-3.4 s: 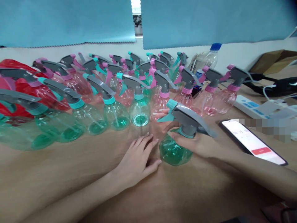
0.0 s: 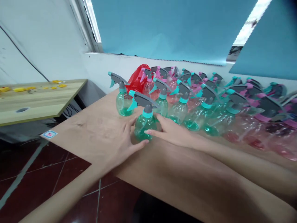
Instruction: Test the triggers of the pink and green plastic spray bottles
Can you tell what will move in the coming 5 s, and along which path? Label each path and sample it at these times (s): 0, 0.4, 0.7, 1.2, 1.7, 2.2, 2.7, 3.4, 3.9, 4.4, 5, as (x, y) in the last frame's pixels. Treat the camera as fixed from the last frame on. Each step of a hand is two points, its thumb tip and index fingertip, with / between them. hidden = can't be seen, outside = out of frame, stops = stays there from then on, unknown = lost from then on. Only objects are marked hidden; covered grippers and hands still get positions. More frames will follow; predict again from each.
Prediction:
green spray bottle with teal trigger: (146, 121) (191, 141) (253, 159) outside (296, 145) (295, 143) stops
left hand: (146, 140)/(138, 118) (189, 164)/(183, 133) (235, 188)/(231, 145) (263, 189)/(259, 145) (224, 163)/(223, 145) (224, 163)/(222, 147) stops
right hand: (147, 132)/(148, 113) (198, 160)/(188, 134) (245, 167)/(234, 139) (284, 153)/(281, 140) (279, 142)/(276, 131) (284, 138)/(281, 139) (277, 142)/(268, 122) (270, 140)/(265, 127) (271, 138)/(263, 125) (272, 139)/(266, 126) (279, 139)/(276, 133)

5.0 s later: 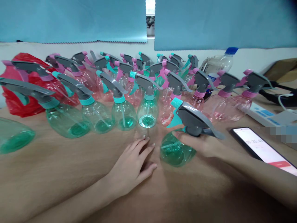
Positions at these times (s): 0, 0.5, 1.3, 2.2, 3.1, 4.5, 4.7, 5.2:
right hand: (177, 133)/(173, 128) (175, 135)/(164, 126) (172, 133)/(166, 130) (169, 134)/(168, 133) (172, 135)/(169, 134) (171, 135)/(163, 127) (171, 134)/(165, 130) (172, 135)/(174, 133)

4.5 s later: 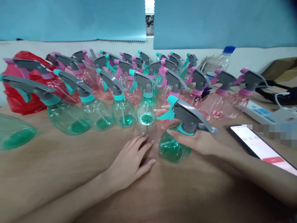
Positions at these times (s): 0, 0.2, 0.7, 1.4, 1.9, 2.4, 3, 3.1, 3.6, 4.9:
right hand: (169, 131)/(161, 123) (168, 130)/(163, 126) (170, 131)/(172, 129) (169, 130)/(167, 127) (172, 132)/(167, 132) (170, 131)/(165, 132) (169, 132)/(161, 129) (169, 132)/(162, 131) (170, 131)/(166, 129) (170, 133)/(166, 129)

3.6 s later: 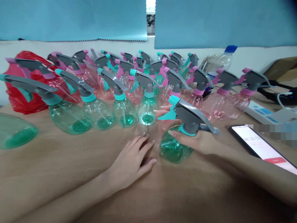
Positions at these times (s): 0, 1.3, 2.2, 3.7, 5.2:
green spray bottle with teal trigger: (180, 136) (180, 136) (180, 143) (13, 174) (27, 124)
green spray bottle with teal trigger: (65, 112) (65, 112) (65, 112) (65, 112) (67, 119)
left hand: (154, 161)/(154, 143) (155, 160)/(155, 143) (154, 161)/(155, 143) (39, 179)/(13, 161) (43, 132)/(17, 122)
right hand: (171, 131)/(167, 128) (171, 133)/(167, 129) (169, 139)/(157, 131) outside/(16, 135) (44, 128)/(70, 111)

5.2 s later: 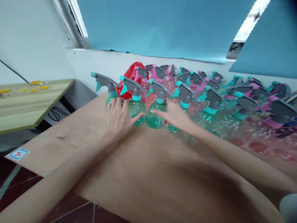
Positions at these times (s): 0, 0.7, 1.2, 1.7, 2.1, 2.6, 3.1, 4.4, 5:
green spray bottle with teal trigger: (158, 109) (171, 136) (230, 168) outside (292, 170) (293, 166) outside (295, 166) (296, 166)
left hand: (145, 114)/(132, 102) (170, 158)/(164, 131) (238, 205)/(228, 149) outside/(292, 169) (246, 194)/(235, 155) (228, 174)/(224, 156) (228, 172)/(225, 157) (230, 173)/(228, 157) (230, 173)/(228, 157)
right hand: (152, 112)/(160, 104) (174, 144)/(171, 128) unknown

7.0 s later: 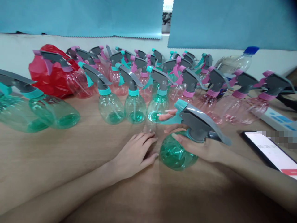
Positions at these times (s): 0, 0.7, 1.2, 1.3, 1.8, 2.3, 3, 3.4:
right hand: (172, 135)/(169, 121) (169, 139)/(163, 119) (171, 138)/(166, 118) (171, 138)/(166, 118) (174, 136)/(172, 124) (174, 136)/(172, 127) (171, 138)/(164, 113) (170, 137)/(166, 117)

